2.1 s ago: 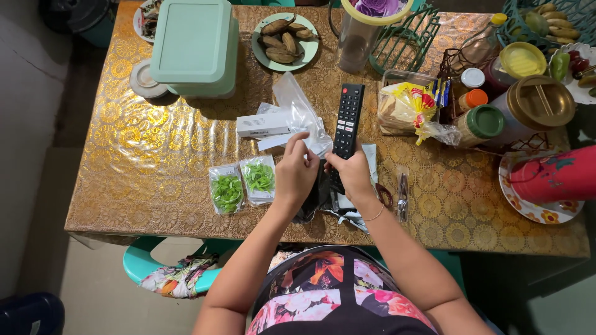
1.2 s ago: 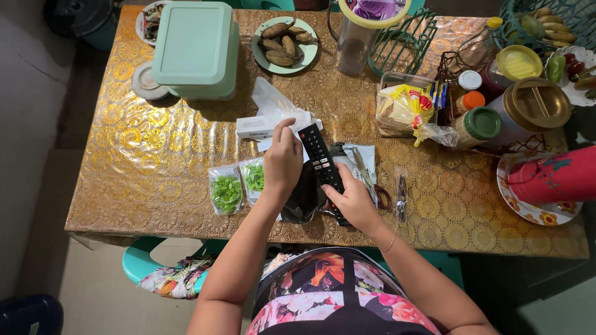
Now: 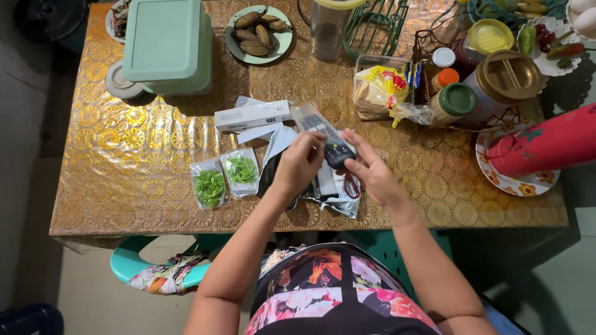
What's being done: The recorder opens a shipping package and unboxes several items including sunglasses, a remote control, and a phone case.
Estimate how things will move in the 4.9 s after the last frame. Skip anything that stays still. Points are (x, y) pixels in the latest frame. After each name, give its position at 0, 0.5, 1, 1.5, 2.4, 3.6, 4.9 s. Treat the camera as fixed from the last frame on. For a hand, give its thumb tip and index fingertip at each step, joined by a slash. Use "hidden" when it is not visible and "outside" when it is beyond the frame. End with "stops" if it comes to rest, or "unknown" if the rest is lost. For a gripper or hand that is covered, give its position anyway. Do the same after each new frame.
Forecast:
black remote control: (327, 141) (312, 175) (297, 181) (298, 190) stops
long clear plastic sleeve: (319, 132) (310, 172) (299, 188) (299, 206) stops
dark teal phone case: hidden (324, 161) (324, 161) (332, 169) (332, 144) (322, 131) (290, 161)
clear plastic bag with white label: hidden (326, 161) (326, 161) (334, 169) (334, 144) (322, 135) (290, 162)
left hand: (321, 149)/(316, 147) (323, 204)/(318, 202) (316, 187)/(315, 184) (333, 183)/(322, 178) (314, 166)/(313, 167) (288, 137)/(290, 125) (288, 163)/(301, 148)
right hand: (346, 164)/(345, 133) (322, 192)/(319, 173) (317, 212)/(317, 193) (341, 194)/(340, 173) (375, 137)/(372, 136) (343, 137)/(342, 112) (323, 151)/(320, 140)

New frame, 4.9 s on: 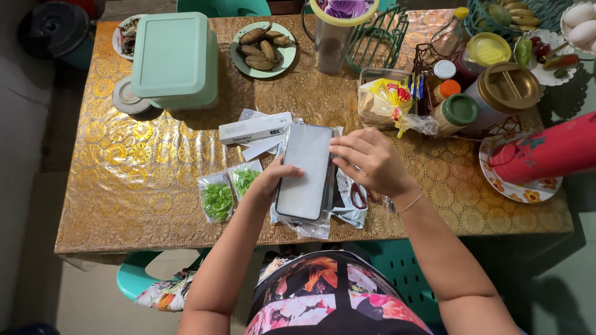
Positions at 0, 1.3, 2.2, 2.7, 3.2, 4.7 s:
dark teal phone case: (304, 172) (311, 174) (304, 178) (316, 155) (341, 99) (296, 129)
clear plastic bag with white label: (306, 174) (314, 168) (304, 180) (299, 178) (247, 106) (239, 126)
white foam insert: (304, 172) (309, 169) (299, 170) (309, 147) (332, 92) (281, 119)
left hand: (299, 173)/(310, 157) (314, 177)/(316, 159) (306, 186)/(312, 167) (297, 183)/(299, 171) (232, 132)/(234, 114) (287, 161)/(287, 134)
right hand: (336, 161)/(333, 150) (366, 108)/(368, 103) (328, 147)/(322, 145) (336, 129)/(335, 122) (382, 83)/(375, 84) (290, 158)/(300, 120)

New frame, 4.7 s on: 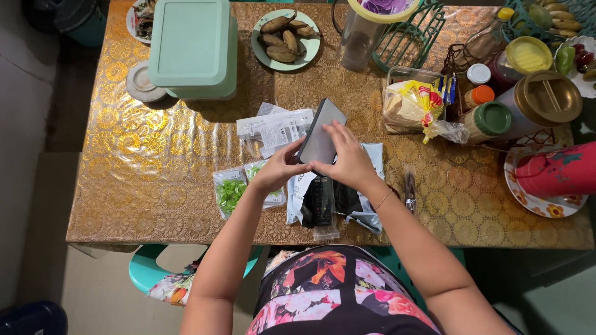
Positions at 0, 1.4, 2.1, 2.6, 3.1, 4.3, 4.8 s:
dark teal phone case: (322, 136) (301, 136) (300, 144) (320, 144) (335, 144) (347, 135) (359, 135)
white foam insert: (323, 137) (369, 104) (317, 131) stops
left hand: (309, 168)/(309, 138) (284, 154)/(284, 145) (276, 149)/(274, 143) (292, 144)/(309, 143) (323, 162)/(327, 146) (343, 169)/(331, 150) (344, 167)/(342, 150)
right hand: (313, 166)/(326, 126) (375, 115)/(387, 87) (321, 138)/(301, 158) (336, 154)/(334, 132) (351, 158)/(351, 136) (348, 169)/(355, 158) (351, 167)/(360, 153)

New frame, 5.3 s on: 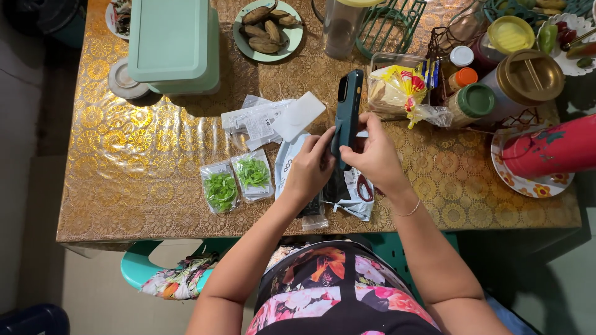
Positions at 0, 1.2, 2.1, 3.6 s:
dark teal phone case: (347, 116) (344, 117) (362, 106) (345, 125)
left hand: (332, 156)/(332, 128) (328, 151)/(336, 138) (333, 150)/(324, 137) (333, 158)/(321, 145)
right hand: (341, 149)/(350, 125) (351, 153)/(349, 123) (360, 146)/(374, 120) (351, 154)/(358, 138)

